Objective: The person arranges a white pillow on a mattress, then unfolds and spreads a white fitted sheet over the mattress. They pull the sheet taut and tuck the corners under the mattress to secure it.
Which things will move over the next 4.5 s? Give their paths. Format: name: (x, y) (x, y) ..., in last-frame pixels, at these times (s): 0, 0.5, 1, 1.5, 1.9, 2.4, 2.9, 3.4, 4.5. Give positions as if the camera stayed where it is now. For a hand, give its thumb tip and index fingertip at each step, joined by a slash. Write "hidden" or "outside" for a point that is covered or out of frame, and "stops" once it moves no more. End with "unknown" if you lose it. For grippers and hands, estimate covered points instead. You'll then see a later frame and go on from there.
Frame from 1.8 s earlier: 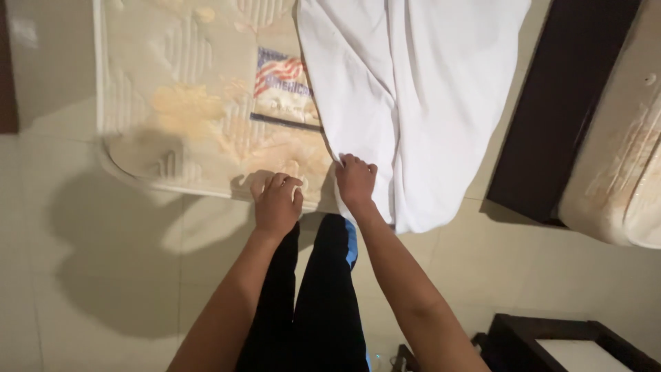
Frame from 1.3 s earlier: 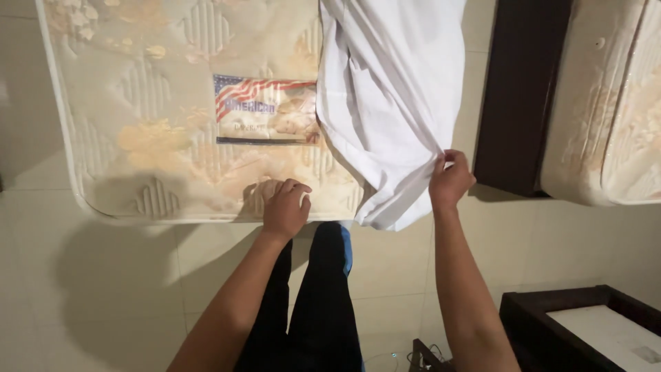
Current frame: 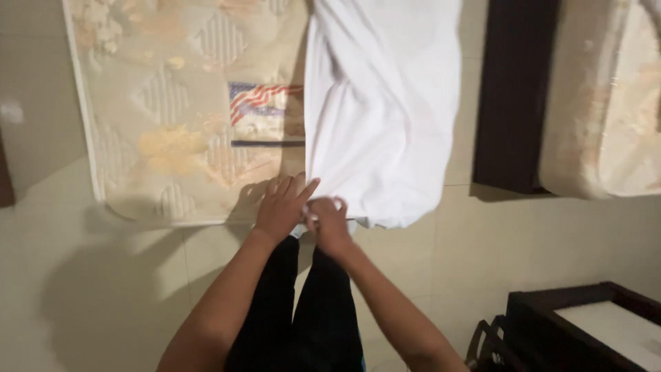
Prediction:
white bed sheet: (380, 103) (370, 69) (271, 136) (22, 211) outside outside outside outside outside
left hand: (304, 209)/(316, 180) (281, 246)/(283, 237) outside outside outside outside outside outside outside
right hand: (308, 219)/(306, 211) (310, 266)/(308, 258) outside/(248, 365) outside outside outside outside outside outside

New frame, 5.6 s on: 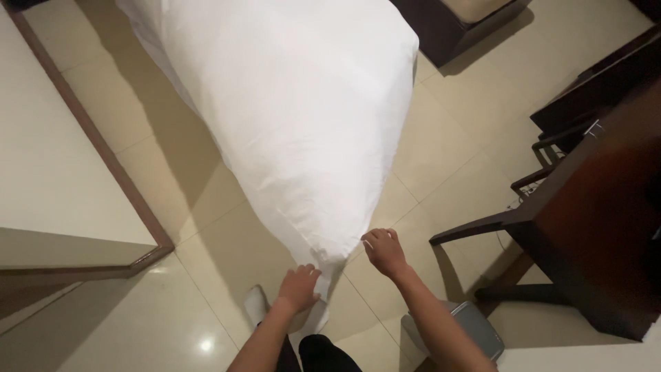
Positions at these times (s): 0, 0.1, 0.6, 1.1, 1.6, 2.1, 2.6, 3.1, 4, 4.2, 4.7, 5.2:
white bed sheet: (294, 98) (267, 37) (267, 37) (267, 37) (267, 37) (267, 37) (267, 37) (267, 37) (357, 64) (358, 55) (376, 22) outside
left hand: (319, 292)/(318, 273) (321, 286)/(323, 265) (358, 236)/(357, 210) (388, 192)/(389, 168) (405, 107)/(408, 87) (420, 82)/(423, 64) (469, 34)/(466, 20) (443, 36)/(436, 28) (418, 40)/(416, 36) (412, 42)/(412, 41) (423, 42)/(423, 41) (422, 51)/(422, 53)
right hand: (365, 243)/(364, 240) (367, 245)/(365, 239) (369, 226)/(366, 217) (391, 189)/(387, 175) (411, 117)/(409, 96) (424, 86)/(426, 67) (482, 35)/(479, 20) (481, 28)/(474, 19) (435, 51)/(434, 36) (433, 50)/(430, 39) (427, 48)/(425, 40) (442, 46)/(439, 44)

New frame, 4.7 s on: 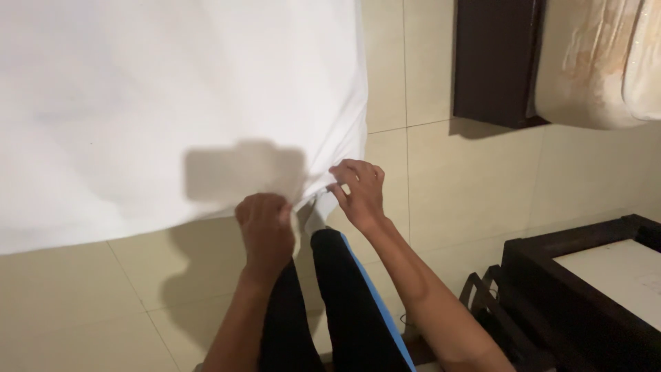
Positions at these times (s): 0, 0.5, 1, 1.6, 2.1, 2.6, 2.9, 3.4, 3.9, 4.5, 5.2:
white bed sheet: (191, 103) (180, 97) outside stops
left hand: (289, 206)/(287, 206) (303, 198)/(303, 199) (148, 80)/(110, 44) (177, 30)/outside (177, 16)/outside (171, 15)/outside (163, 29)/outside (162, 13)/outside (168, 8)/outside outside (100, 110)/(95, 82)
right hand: (330, 187)/(332, 171) (368, 192)/(363, 189) (264, 125)/(265, 92) (272, 20)/outside (272, 15)/outside (266, 14)/outside (267, 9)/outside outside outside outside (189, 111)/(191, 73)

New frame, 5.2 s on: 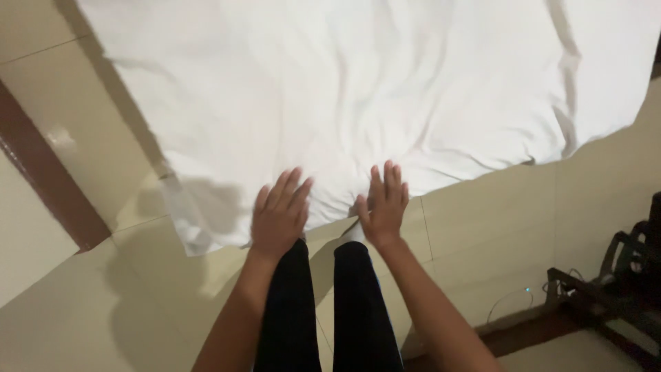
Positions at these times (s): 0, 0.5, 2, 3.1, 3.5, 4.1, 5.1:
white bed sheet: (362, 93) (362, 93) (325, 193) hidden hidden hidden hidden
left hand: (306, 201)/(307, 178) (262, 241)/(244, 228) (236, 304)/(241, 296) outside outside outside (270, 318)/(271, 289)
right hand: (360, 196)/(374, 167) (310, 221)/(309, 207) (286, 290)/(281, 289) outside outside outside (326, 341)/(333, 308)

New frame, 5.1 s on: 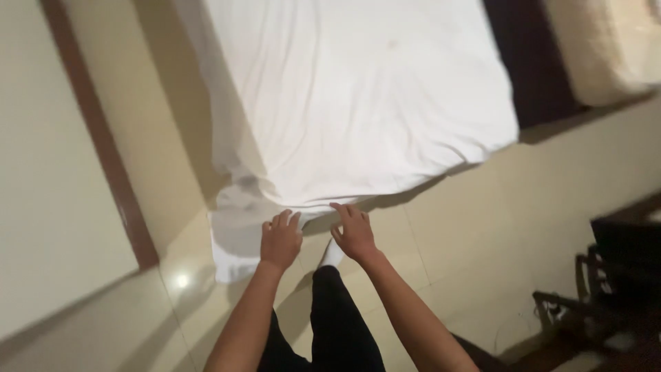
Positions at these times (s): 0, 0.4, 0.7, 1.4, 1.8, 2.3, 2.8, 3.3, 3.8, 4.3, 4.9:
white bed sheet: (351, 93) (351, 93) (351, 93) (338, 128) (350, 123) (353, 97) stops
left hand: (300, 234)/(297, 214) (314, 205)/(309, 191) (314, 189)/(313, 178) (320, 187)/(320, 180) (325, 201)/(327, 198) (326, 147)/(317, 130) (328, 142)/(316, 126) (328, 141)/(317, 127) (329, 146)/(316, 132) (332, 145)/(318, 133) (334, 143)/(321, 129)
right hand: (333, 228)/(332, 204) (343, 192)/(335, 177) (339, 185)/(334, 173) (348, 191)/(346, 192) (349, 194)/(347, 194) (349, 144)/(346, 127) (364, 122)/(369, 103) (364, 121)/(369, 103) (366, 123)/(371, 105) stops

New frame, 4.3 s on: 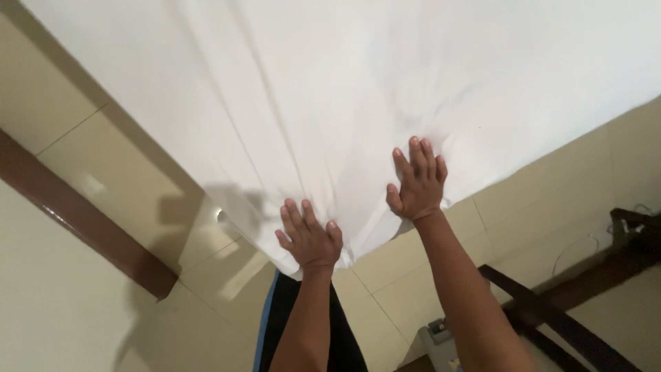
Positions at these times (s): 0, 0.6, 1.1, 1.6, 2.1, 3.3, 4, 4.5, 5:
white bed sheet: (336, 103) (336, 103) (336, 103) (301, 138) (284, 112) (305, 141) (317, 146) (311, 145) (311, 145)
left hand: (329, 220)/(302, 200) (332, 211)/(307, 190) (275, 243)/(251, 227) (235, 215)/(236, 223) (271, 245)/(260, 255) (286, 253)/(281, 256) (297, 259)/(289, 265) (308, 203)/(300, 177) (311, 197)/(299, 166)
right hand: (391, 181)/(398, 148) (393, 170)/(395, 139) (315, 261)/(332, 236) (296, 262)/(311, 236) (304, 255)/(312, 233) (307, 253)/(314, 243) (318, 257)/(315, 258) (321, 233)/(324, 214) (331, 183)/(342, 154)

